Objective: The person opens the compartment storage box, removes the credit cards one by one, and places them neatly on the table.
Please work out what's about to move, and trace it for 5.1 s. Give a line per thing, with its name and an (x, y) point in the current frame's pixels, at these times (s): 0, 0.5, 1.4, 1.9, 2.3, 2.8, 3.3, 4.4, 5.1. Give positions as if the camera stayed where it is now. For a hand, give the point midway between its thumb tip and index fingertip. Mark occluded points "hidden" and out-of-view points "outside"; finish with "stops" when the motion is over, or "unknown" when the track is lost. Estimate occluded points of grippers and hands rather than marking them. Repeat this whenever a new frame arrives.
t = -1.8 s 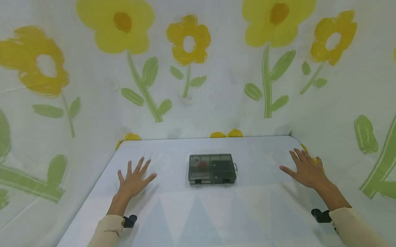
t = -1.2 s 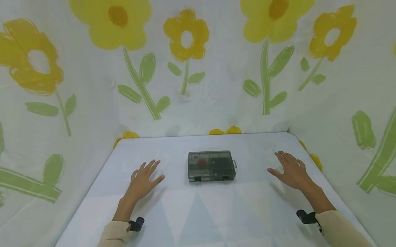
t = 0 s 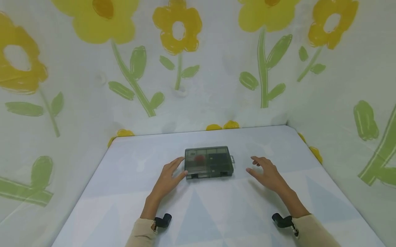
right hand: (248, 164) (239, 164) (229, 165) (227, 165) (227, 164) (228, 164) (229, 168) (228, 162) (207, 173)

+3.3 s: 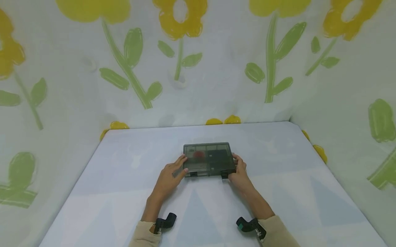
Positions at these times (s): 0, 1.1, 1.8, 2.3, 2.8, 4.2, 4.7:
right hand: (231, 166) (230, 161) (208, 172) (196, 176) (195, 177) (213, 169) (218, 166)

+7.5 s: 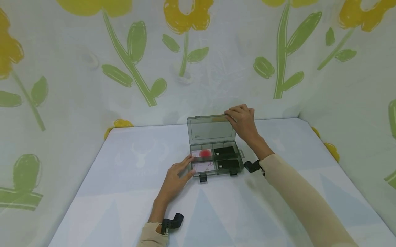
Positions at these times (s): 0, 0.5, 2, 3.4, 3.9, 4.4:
right hand: (224, 115) (224, 115) (224, 136) (211, 151) (213, 153) (211, 155)

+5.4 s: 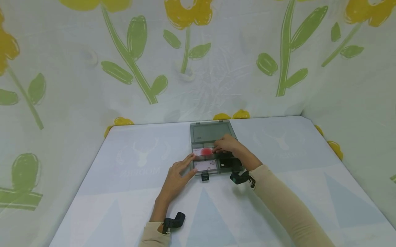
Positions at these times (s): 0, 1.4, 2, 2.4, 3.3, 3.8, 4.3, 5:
white card with red circles: (203, 152) (203, 152) (203, 152) (203, 152) (203, 151) (203, 150) (206, 145) (211, 147)

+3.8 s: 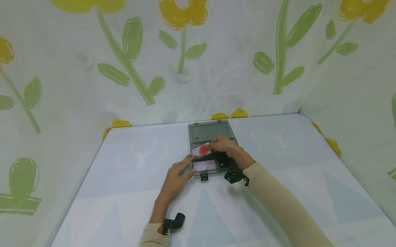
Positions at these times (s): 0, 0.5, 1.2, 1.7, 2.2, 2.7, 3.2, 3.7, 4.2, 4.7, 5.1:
white card with red circles: (201, 150) (204, 144) (208, 146) (211, 156) (212, 170) (211, 181) (209, 188) (210, 190) stops
right hand: (208, 149) (211, 142) (217, 146) (221, 156) (221, 169) (219, 180) (217, 187) (220, 190) (219, 193) (220, 193) (222, 184)

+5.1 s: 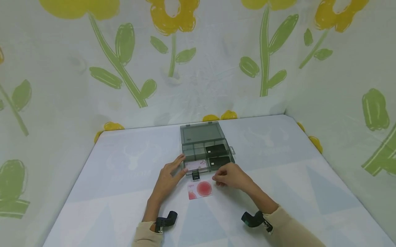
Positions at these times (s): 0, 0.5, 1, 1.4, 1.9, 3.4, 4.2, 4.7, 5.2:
right hand: (212, 181) (216, 157) (214, 154) (210, 155) (206, 159) (205, 158) stops

